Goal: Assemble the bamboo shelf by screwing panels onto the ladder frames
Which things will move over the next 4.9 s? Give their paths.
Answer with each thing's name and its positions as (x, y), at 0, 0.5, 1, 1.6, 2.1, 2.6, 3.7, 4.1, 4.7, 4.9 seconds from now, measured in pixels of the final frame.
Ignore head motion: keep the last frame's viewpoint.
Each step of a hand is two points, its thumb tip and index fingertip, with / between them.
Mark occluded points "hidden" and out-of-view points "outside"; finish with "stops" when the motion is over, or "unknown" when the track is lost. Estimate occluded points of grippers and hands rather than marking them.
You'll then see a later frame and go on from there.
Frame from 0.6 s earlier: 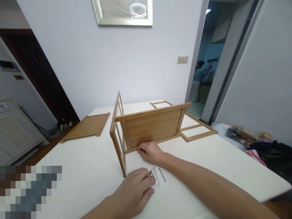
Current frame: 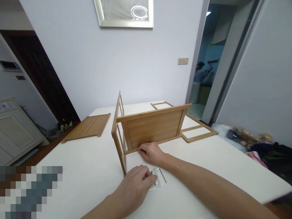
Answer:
bamboo shelf panel: (154, 129) (154, 129) (154, 129) (153, 129) (153, 129) (154, 129) (161, 126) (160, 126) (156, 126) (156, 126)
small metal screw: hidden hidden hidden hidden hidden hidden (119, 151) (119, 155) stops
left hand: (148, 179)/(155, 179) (145, 182)/(154, 181) (150, 185)/(154, 185) (151, 185)/(157, 188) (146, 187)/(155, 187) unknown
right hand: (141, 151)/(139, 151) (141, 151)/(139, 151) (141, 151)/(139, 151) (141, 151)/(139, 152) (141, 151)/(139, 152) (140, 151)/(138, 151) (133, 149)/(129, 146) (133, 154)/(129, 153) (132, 155)/(127, 154) (132, 156)/(127, 154)

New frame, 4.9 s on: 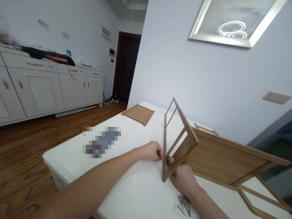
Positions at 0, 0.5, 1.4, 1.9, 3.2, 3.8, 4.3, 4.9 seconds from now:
bamboo shelf panel: (220, 160) (222, 160) (221, 160) (220, 158) (218, 158) (218, 157) (212, 157) (210, 156)

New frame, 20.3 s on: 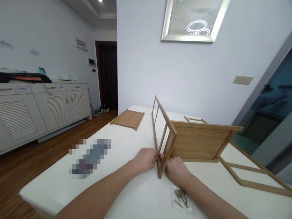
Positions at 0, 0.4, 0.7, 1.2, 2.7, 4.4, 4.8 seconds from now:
bamboo shelf panel: (197, 142) (197, 142) (197, 142) (196, 142) (197, 143) (193, 149) (192, 149)
left hand: (154, 157)/(155, 160) (155, 156)/(155, 159) (154, 156)/(155, 159) (154, 157)/(155, 160) (155, 156)/(156, 158) (154, 149)/(153, 148) (199, 199)/(203, 199)
right hand: (165, 163)/(162, 161) (165, 162)/(162, 160) (165, 162)/(161, 160) (164, 162)/(161, 160) (166, 161)/(164, 162) (234, 167)/(230, 162) (233, 167)/(230, 162)

